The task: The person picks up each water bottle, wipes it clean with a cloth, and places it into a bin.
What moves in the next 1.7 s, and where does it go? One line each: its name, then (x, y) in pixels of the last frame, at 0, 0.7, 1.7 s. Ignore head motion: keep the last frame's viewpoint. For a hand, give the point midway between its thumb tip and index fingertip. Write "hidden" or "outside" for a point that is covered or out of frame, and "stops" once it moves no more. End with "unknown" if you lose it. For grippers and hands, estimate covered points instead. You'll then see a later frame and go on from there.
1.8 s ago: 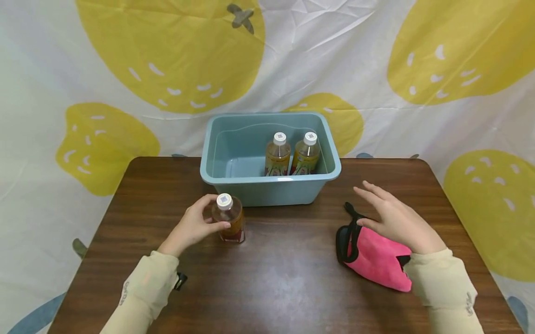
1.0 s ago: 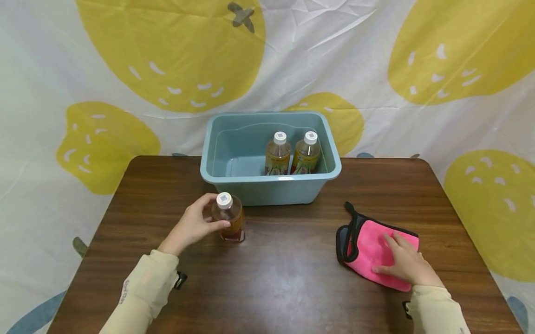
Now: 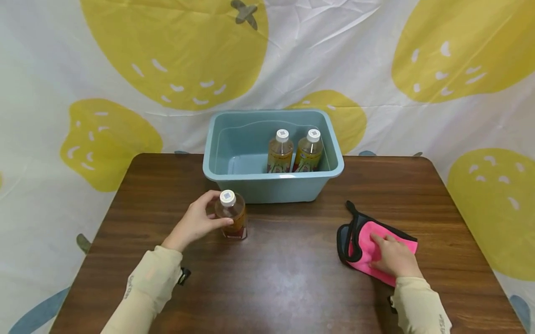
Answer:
pink cloth with black trim: (375, 249) (367, 249) (296, 221)
right hand: (367, 246) (367, 248) (299, 218)

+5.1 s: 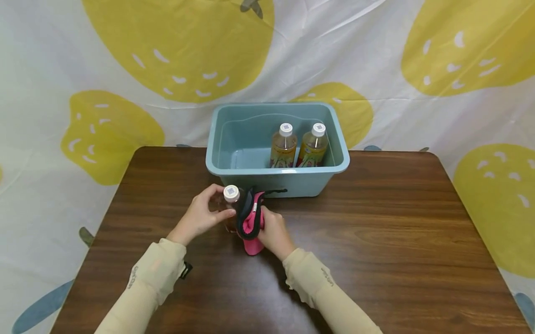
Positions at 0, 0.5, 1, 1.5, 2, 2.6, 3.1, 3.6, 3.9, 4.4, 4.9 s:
pink cloth with black trim: (251, 220) (251, 222) (244, 208) (250, 217) (252, 225) (263, 230) (264, 221) (254, 212) (252, 212) (250, 217) (256, 229)
right hand: (258, 217) (258, 218) (252, 205) (258, 215) (256, 222) (268, 224) (269, 217) (260, 210) (259, 210) (258, 215) (261, 227)

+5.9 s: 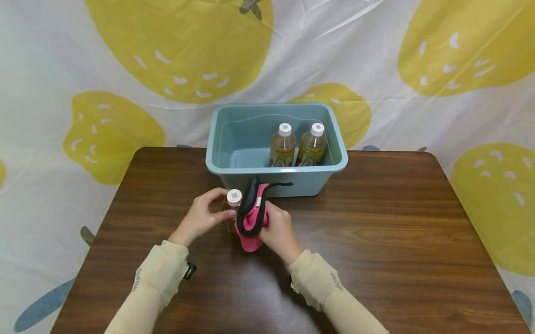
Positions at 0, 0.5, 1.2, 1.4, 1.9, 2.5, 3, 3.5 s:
pink cloth with black trim: (252, 215) (255, 229) (247, 212) (250, 213) (253, 229) (255, 230) (256, 230) (258, 218)
right hand: (259, 215) (260, 224) (256, 211) (259, 213) (260, 225) (261, 226) (262, 227) (264, 217)

